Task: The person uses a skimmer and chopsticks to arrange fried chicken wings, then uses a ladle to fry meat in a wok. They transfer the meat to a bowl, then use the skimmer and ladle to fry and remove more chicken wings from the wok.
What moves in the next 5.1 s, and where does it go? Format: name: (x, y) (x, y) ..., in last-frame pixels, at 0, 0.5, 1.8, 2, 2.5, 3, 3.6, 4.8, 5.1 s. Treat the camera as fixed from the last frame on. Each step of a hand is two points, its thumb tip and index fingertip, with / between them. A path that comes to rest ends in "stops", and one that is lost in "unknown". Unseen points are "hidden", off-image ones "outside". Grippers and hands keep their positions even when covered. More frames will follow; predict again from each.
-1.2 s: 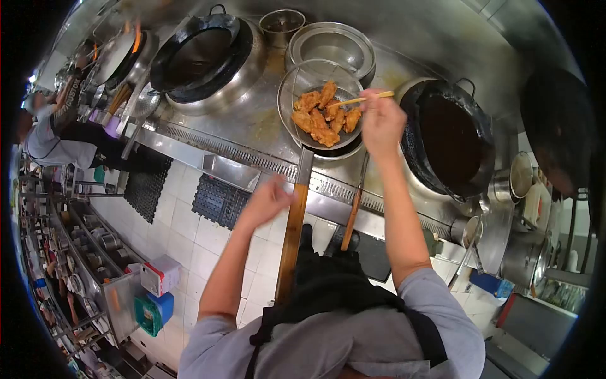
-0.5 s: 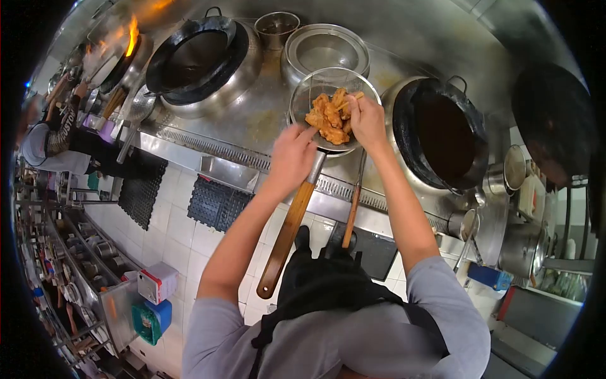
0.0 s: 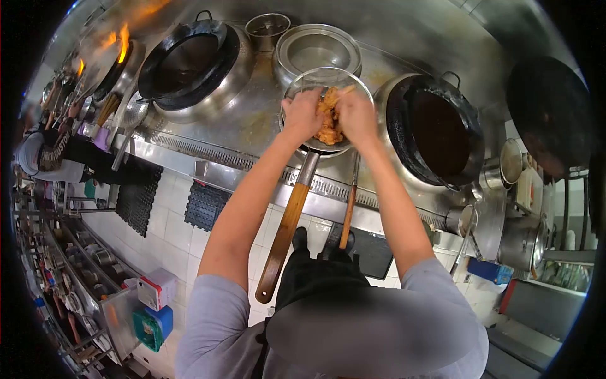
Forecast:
wire skimmer with wooden handle: (311, 161) (311, 161) (311, 161) (311, 161) (311, 161) (311, 161) (311, 162) (402, 126) (374, 112)
wooden chopsticks: (342, 93) (331, 89) (351, 101) (364, 100) (367, 110) (389, 104) (368, 115) (488, 246) (480, 235)
batch of fried chicken wings: (328, 117) (320, 117) (335, 119) (335, 113) (326, 115) (326, 119) (320, 122) (450, 140) (449, 145)
left hand: (321, 113)/(320, 91) (302, 107)/(304, 77) (334, 124)/(337, 108) (333, 123)/(335, 114) (315, 137)/(316, 134) (300, 168)/(295, 155) (298, 215)/(305, 207) (430, 195)/(431, 190) (422, 193)/(421, 187)
right hand: (341, 96)/(341, 97) (330, 85)/(333, 94) (350, 102)/(353, 112) (369, 94)/(368, 101) (371, 105)/(368, 112) (395, 102)/(390, 102) (373, 112)/(370, 121) (493, 248)/(488, 246) (482, 236)/(481, 233)

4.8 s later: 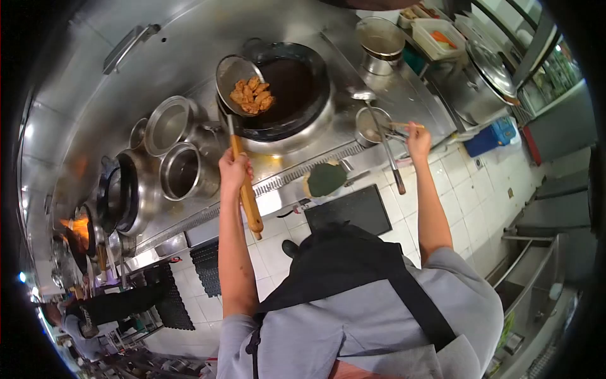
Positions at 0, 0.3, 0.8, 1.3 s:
wire skimmer with wooden handle: (230, 121) (205, 133) (195, 191) (199, 182)
wooden chopsticks: (405, 125) (395, 124) (394, 145) hidden
batch of fried chicken wings: (252, 96) (267, 95) stops
left hand: (245, 154)/(244, 150) (225, 163)/(225, 159) (194, 230)/(206, 223) (303, 335)/(305, 337)
right hand: (411, 123)/(408, 125) (395, 123)/(396, 120) (392, 162)/(392, 157) (416, 85)/(418, 95)

